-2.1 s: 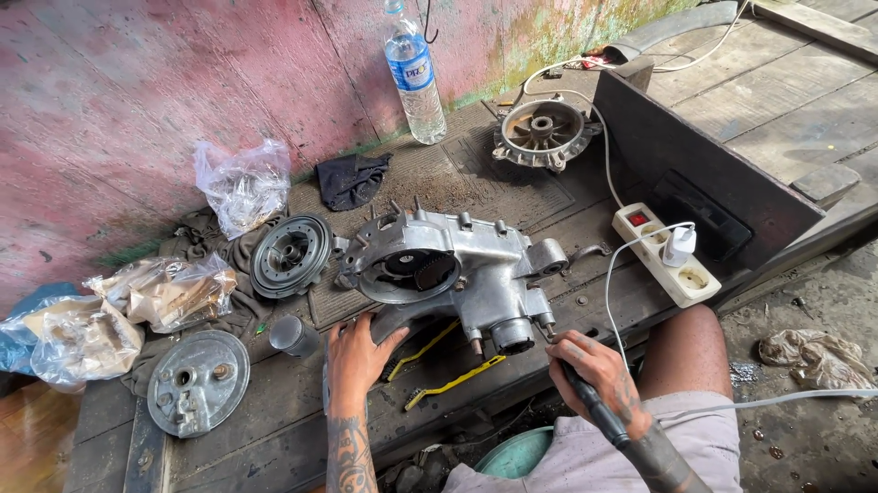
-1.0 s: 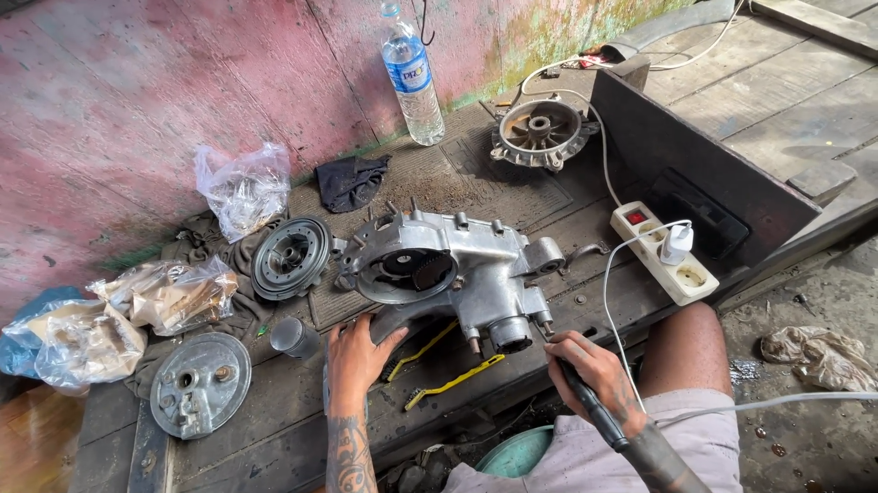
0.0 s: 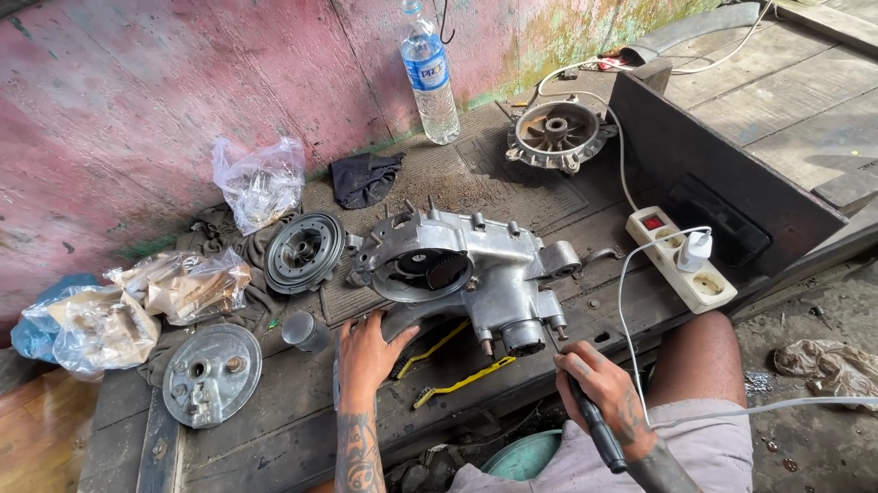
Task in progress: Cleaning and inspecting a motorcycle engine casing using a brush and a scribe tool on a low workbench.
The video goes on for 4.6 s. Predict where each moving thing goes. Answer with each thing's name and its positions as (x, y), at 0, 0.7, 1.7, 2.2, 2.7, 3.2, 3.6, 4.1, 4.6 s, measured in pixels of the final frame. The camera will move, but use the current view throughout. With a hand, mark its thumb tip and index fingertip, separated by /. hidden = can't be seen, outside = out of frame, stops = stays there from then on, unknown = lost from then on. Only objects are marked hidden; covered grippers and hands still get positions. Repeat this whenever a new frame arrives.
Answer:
black-handled scribe tool: (591, 414) (604, 418) (617, 396) (614, 403) (605, 406) (602, 405) (600, 404) (579, 401) (581, 402)
right hand: (562, 375)/(555, 366) (572, 376)/(564, 367) (567, 360)/(573, 350) (573, 370)/(576, 356) (570, 372)/(571, 366) (569, 374)/(569, 365) (568, 370)/(566, 356) (552, 363)/(556, 357) (556, 372)/(559, 366)

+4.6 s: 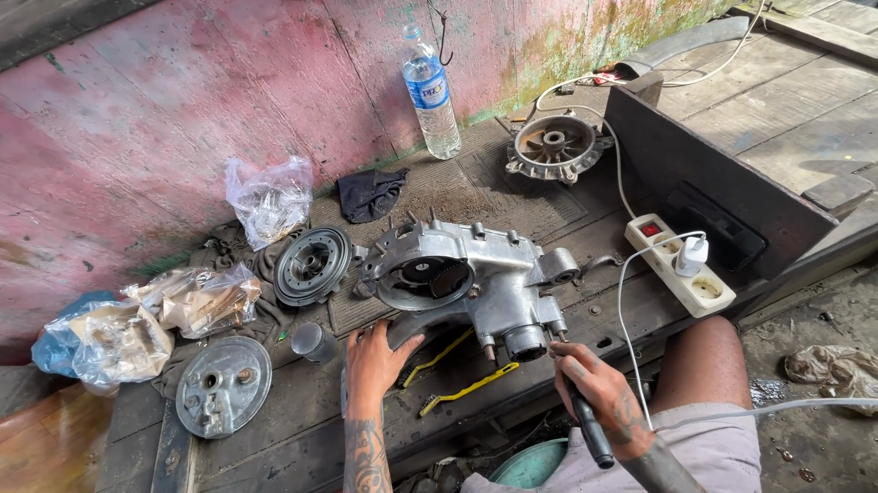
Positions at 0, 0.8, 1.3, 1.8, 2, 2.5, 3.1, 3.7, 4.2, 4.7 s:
black-handled scribe tool: (582, 408) (594, 414) (597, 416) (585, 413) (573, 423) (587, 428) (586, 430) (593, 430) (598, 444) (590, 462)
right hand: (556, 379)/(559, 373) (561, 379)/(561, 371) (564, 380)/(566, 373) (559, 377)/(562, 373) (557, 385)/(560, 381) (561, 383)/(567, 387) (561, 386)/(564, 383) (563, 387)/(569, 389) (568, 407)/(567, 402) (558, 421)/(557, 415)

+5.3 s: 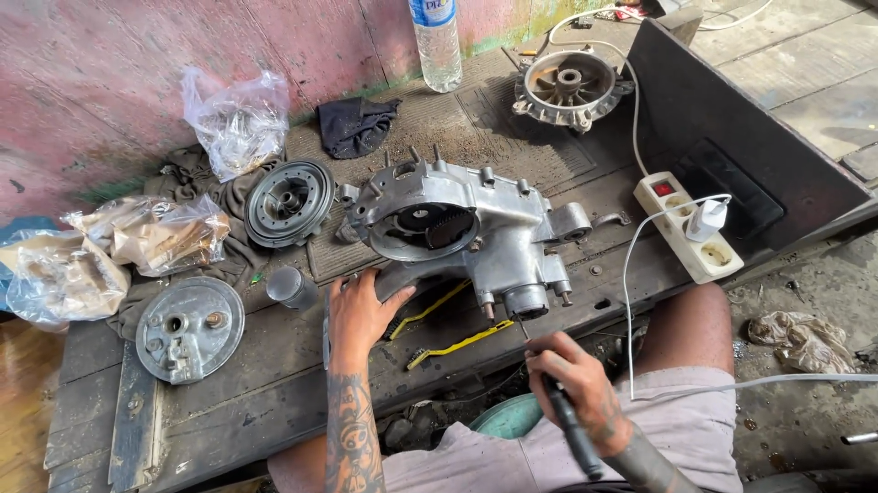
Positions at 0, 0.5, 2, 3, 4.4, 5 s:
black-handled scribe tool: (565, 412) (576, 419) (602, 315) (604, 310) (603, 310) (613, 312)
right hand: (531, 376)/(530, 373) (535, 388)/(532, 387) (570, 268)/(565, 263) (580, 272)/(578, 270) (577, 264)/(565, 264) (574, 267)/(566, 268)

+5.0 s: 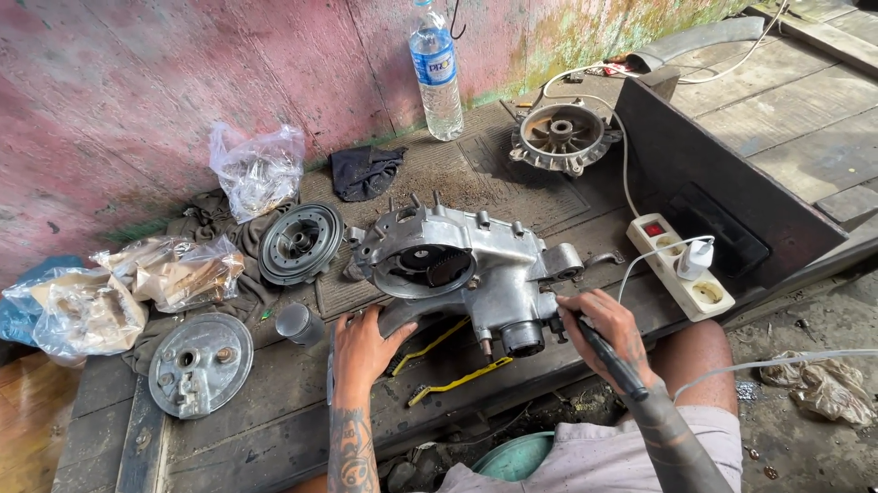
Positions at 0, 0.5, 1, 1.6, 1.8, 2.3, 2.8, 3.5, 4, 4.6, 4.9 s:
black-handled scribe tool: (604, 351) (612, 350) (598, 354) (603, 352) (590, 352) (605, 358) (622, 348) (583, 349) (588, 345) (584, 338) (583, 357)
right hand: (565, 307)/(557, 308) (569, 313)/(564, 312) (571, 309)/(566, 307) (568, 314)/(561, 309) (560, 314)/(556, 310) (566, 312)/(561, 310) (571, 309)/(566, 309) (555, 318)/(552, 311) (558, 311)/(556, 300) (556, 303)/(556, 285) (557, 314)/(558, 306)

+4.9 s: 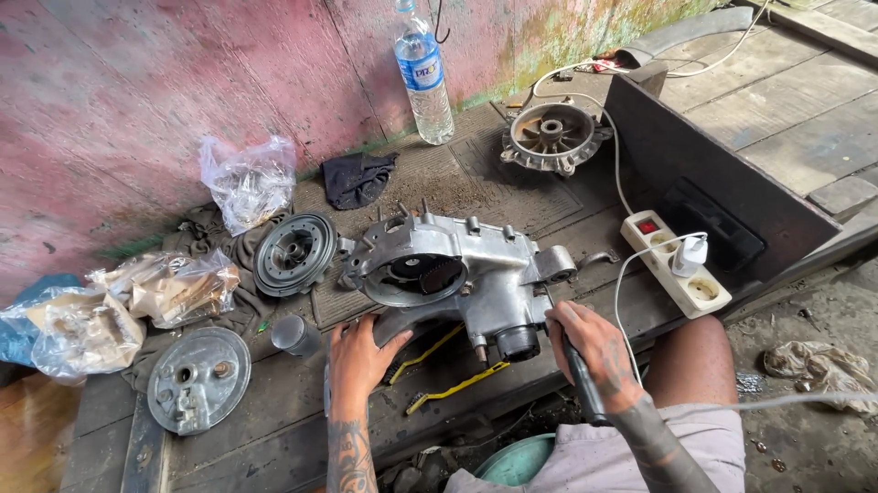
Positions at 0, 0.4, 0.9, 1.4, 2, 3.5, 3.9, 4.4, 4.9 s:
black-handled scribe tool: (576, 366) (590, 366) (593, 355) (591, 351) (615, 368) (596, 390) (549, 357) (559, 345) (579, 358)
right hand: (550, 323)/(550, 315) (563, 328)/(563, 323) (566, 309)/(565, 310) (565, 312)/(564, 309) (577, 325)/(579, 324) (543, 355)/(544, 352) (497, 334)/(509, 339) (495, 320)/(508, 344) (520, 315)/(510, 338)

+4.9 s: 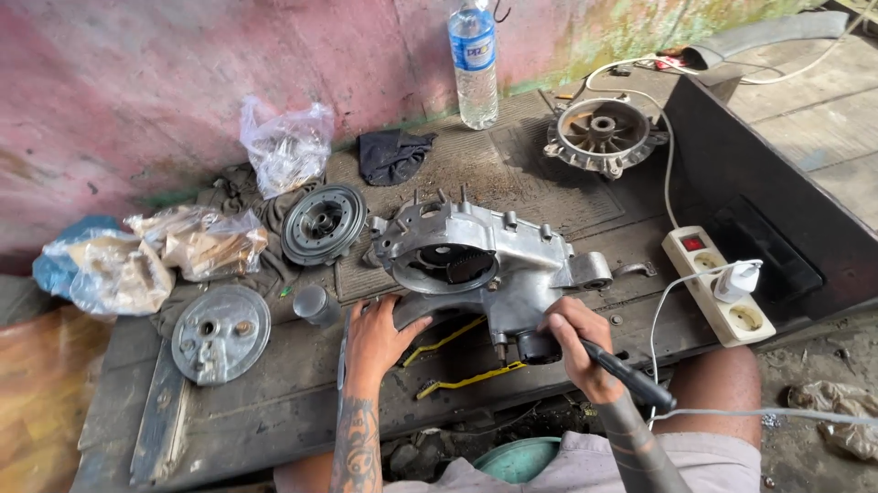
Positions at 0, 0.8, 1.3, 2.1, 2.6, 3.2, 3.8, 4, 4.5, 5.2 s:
black-handled scribe tool: (613, 366) (606, 376) (607, 369) (641, 227) (570, 218) (585, 191) stops
yellow wire brush: (443, 341) (443, 341) (450, 340) (441, 401) (425, 393) (498, 415) (550, 278) (571, 267) (528, 316) (572, 275)
left hand: (430, 316)/(398, 298) (439, 370)/(440, 344) (430, 361)/(432, 351) (420, 427)/(415, 418) (406, 421)/(400, 412) (506, 428)/(511, 396) (383, 358)/(352, 332) (382, 358)/(351, 331) (382, 354)/(349, 325) (384, 350)/(352, 323)
right hand: (555, 312)/(540, 333) (558, 338)/(538, 344) (553, 325)/(541, 335) (613, 206)/(609, 194) (601, 232)/(591, 222) (525, 415)/(516, 396) (563, 282)/(561, 271) (581, 272)/(578, 260) (541, 321)/(533, 308) (593, 278)/(589, 268)

